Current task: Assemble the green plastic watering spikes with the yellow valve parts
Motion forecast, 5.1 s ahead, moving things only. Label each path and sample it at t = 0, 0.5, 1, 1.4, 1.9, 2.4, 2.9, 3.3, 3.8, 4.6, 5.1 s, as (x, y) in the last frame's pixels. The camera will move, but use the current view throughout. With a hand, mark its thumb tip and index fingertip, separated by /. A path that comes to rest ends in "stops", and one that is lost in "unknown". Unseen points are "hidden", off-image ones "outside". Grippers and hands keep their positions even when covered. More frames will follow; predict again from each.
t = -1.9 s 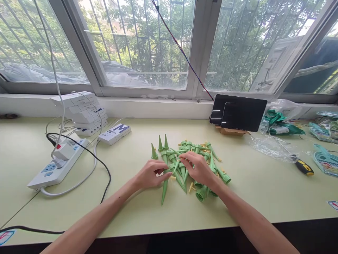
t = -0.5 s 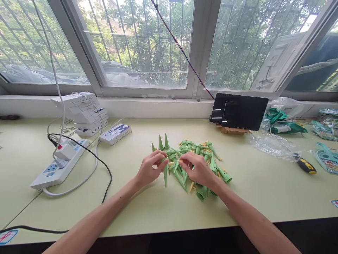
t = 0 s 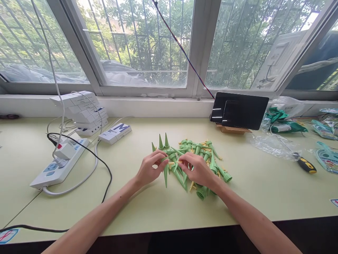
left hand: (167, 161)/(166, 164) (168, 162)/(167, 164) (171, 168)/(169, 167) stops

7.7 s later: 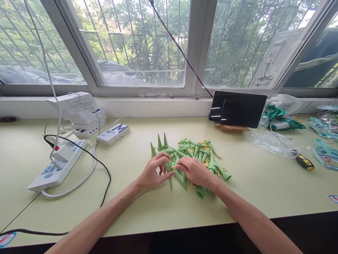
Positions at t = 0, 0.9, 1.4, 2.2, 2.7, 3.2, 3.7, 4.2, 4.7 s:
green plastic watering spike: (170, 176) (168, 175) (168, 174) (168, 174) (169, 175) (172, 176) (174, 165) (153, 150) (145, 140)
small yellow valve: (175, 167) (175, 168) (175, 168) (176, 168) (175, 168) (176, 164) (179, 160) (161, 144) (149, 137)
left hand: (174, 173)/(171, 167) (173, 172)/(171, 167) (173, 172)/(171, 167) (173, 172)/(171, 167) (173, 172)/(171, 167) (171, 166)/(172, 160) (170, 169)/(175, 160) (158, 153)/(159, 150) (150, 142)/(148, 144)
right hand: (177, 166)/(179, 170) (178, 168)/(179, 170) (178, 167)/(179, 172) (178, 167)/(181, 172) (178, 167)/(182, 172) (179, 162)/(182, 169) (182, 156)/(186, 166) (181, 156)/(187, 168) (179, 159)/(190, 169)

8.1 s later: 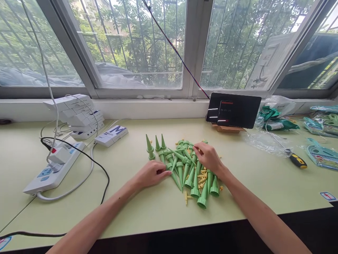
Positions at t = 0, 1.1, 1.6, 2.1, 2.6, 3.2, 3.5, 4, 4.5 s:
green plastic watering spike: (162, 159) (162, 159) (162, 159) (162, 159) (162, 159) (163, 161) (163, 162) (164, 167) (168, 167)
left hand: (170, 172)/(159, 178) (172, 173)/(164, 179) (172, 172)/(162, 178) (171, 172)/(161, 178) (170, 167)/(162, 175) (168, 161)/(171, 157) (167, 160)/(168, 158) (165, 155)/(161, 157) (167, 158)/(167, 157)
right hand: (194, 148)/(193, 151) (190, 156)/(192, 158) (189, 156)/(193, 158) (189, 155)/(191, 159) (192, 150)/(194, 153) (178, 170)/(179, 172) (177, 172)/(180, 174) (191, 150)/(190, 153) (188, 152)/(186, 150)

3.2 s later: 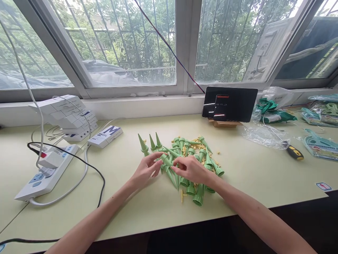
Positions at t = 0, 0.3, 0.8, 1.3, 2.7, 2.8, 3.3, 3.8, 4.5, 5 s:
green plastic watering spike: (158, 160) (158, 162) (159, 167) (163, 167) (166, 166) (166, 167) (166, 169) stops
small yellow valve: hidden hidden hidden hidden (180, 150) (178, 151) (174, 156) (171, 162) (170, 163) (172, 164)
left hand: (162, 161)/(166, 156) (161, 159)/(163, 157) (159, 155)/(156, 157) (161, 158)/(162, 156) (163, 161)/(169, 154) (164, 162)/(169, 155) (166, 163)/(170, 156) (167, 165)/(169, 158) stops
right hand: (173, 169)/(175, 171) (172, 171)/(176, 172) (186, 148)/(186, 151) (183, 150)/(182, 148) (182, 151)/(181, 153) (180, 152)/(179, 154) (177, 158)/(175, 156) (174, 162)/(169, 163) (173, 164)/(170, 164) (173, 164)/(172, 167)

